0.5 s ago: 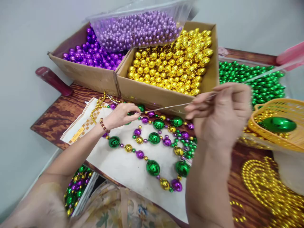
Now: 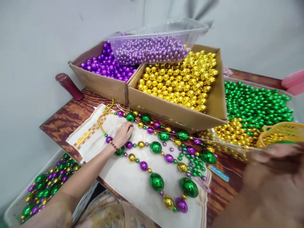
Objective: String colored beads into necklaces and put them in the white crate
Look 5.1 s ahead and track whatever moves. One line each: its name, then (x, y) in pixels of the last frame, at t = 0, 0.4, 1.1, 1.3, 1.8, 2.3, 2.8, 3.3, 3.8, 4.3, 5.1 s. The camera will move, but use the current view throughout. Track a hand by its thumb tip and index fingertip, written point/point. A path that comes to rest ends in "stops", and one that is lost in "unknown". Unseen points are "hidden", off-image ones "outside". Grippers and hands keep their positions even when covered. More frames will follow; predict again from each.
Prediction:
gold oval bead: hidden hidden hidden hidden (160, 96) (157, 114) (161, 118) (173, 152) (165, 158) (173, 154) (149, 149)
small green bead: hidden hidden hidden hidden hidden hidden hidden hidden hidden (173, 138) (138, 122)
long beading needle: hidden hidden (168, 127) (169, 129) (172, 135) (166, 137) (166, 139) (183, 139) (179, 150) (183, 138) (145, 137)
left hand: (132, 128)/(134, 128) (128, 125)/(128, 123) (141, 86)/(143, 89) (140, 87)/(141, 89) (162, 94)/(166, 88) (155, 110)/(159, 110) (162, 115)/(164, 111) (168, 141)/(170, 139) (184, 162)/(186, 167) (176, 140)/(177, 137) (137, 120)/(139, 120)

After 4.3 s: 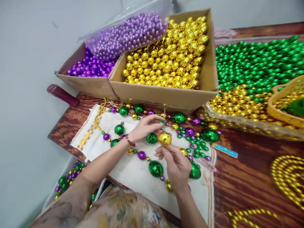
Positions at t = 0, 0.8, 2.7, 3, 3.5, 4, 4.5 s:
gold oval bead: (164, 139) (140, 139) (121, 117) (118, 121) stops
small green bead: (162, 123) (123, 114) (117, 119) (114, 122) stops
long beading needle: (164, 120) (128, 128) hidden hidden (230, 169) (226, 169) (223, 169)
left hand: (164, 125)/(166, 121) (122, 112)/(123, 112) (119, 112)/(120, 113) (115, 118)/(116, 118) (112, 117)/(113, 117) (111, 118)/(113, 119) (107, 110)/(108, 111)
right hand: (163, 149)/(159, 148) (144, 147)/(140, 147) outside outside (236, 176)/(230, 175) (185, 144)/(183, 142) (117, 117)/(117, 120)

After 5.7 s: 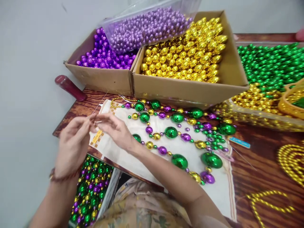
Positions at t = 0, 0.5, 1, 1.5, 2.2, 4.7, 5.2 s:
left hand: (92, 123)/(92, 125) (110, 150)/(113, 157) (109, 143)/(118, 140) (129, 131)/(132, 136) (85, 79)/(87, 85) unknown
right hand: (97, 126)/(93, 117) (111, 165)/(108, 169) (124, 168)/(119, 176) (130, 165)/(128, 177) (111, 138)/(111, 147) (132, 156)/(131, 165) (137, 158)/(138, 168)

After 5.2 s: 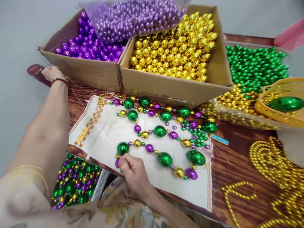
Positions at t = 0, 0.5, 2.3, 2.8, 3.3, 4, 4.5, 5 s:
pink thread snips: (205, 151) (205, 151) (221, 157) (124, 128) (122, 128) (118, 129) (225, 160) (207, 164)
right hand: (122, 159)/(122, 170) (131, 138)/(127, 142) (232, 166)/(230, 164) (128, 129)/(131, 127) (124, 129)/(127, 127) (120, 129)/(122, 129) (223, 159)/(220, 155) (198, 142)/(194, 141)

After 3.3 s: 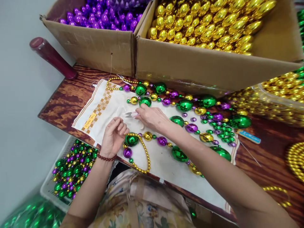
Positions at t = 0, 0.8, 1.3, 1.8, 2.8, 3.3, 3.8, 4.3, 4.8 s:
green, gold and purple bead necklace: (162, 141) (163, 142) (168, 144) (165, 142) (161, 139) (164, 142) (167, 152) (163, 143) (162, 141)
large green bead: (145, 102) (145, 102) (145, 102) (145, 102) (145, 102) (145, 102) (155, 106) (139, 110) (139, 110)
gold oval bead: (134, 100) (134, 100) (134, 100) (134, 100) (134, 100) (134, 100) (153, 103) (129, 112) (126, 107)
pink thread snips: (133, 115) (129, 116) (265, 161) (244, 163) hidden hidden hidden (250, 170) (250, 170)
left hand: (122, 119)/(119, 124) (122, 120)/(119, 124) (127, 118)/(124, 121) (129, 116)/(127, 118) (126, 113)/(125, 116) (130, 87)/(127, 92) (143, 94)/(138, 97) (132, 103)/(132, 106) (122, 105)/(121, 105)
right hand: (135, 116)/(138, 114) (130, 116)/(133, 116) (259, 158)/(252, 154) (228, 136)/(220, 135) (158, 103)/(157, 103) (161, 91)/(160, 94) (146, 75)/(149, 81) (116, 78)/(117, 79) (128, 105)/(128, 109)

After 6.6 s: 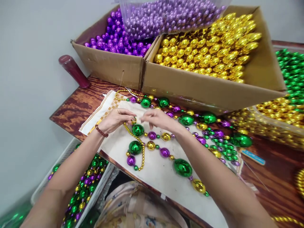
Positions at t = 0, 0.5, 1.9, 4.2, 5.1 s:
large green bead: (138, 130) (142, 135) (151, 128) hidden hidden
gold oval bead: (133, 122) (144, 129) (140, 119) hidden hidden
left hand: (135, 118)/(136, 116) (138, 117)/(142, 119) (130, 128)/(130, 132) unknown
right hand: (138, 119)/(140, 124) (137, 122)/(133, 123) (154, 119)/(153, 122) unknown

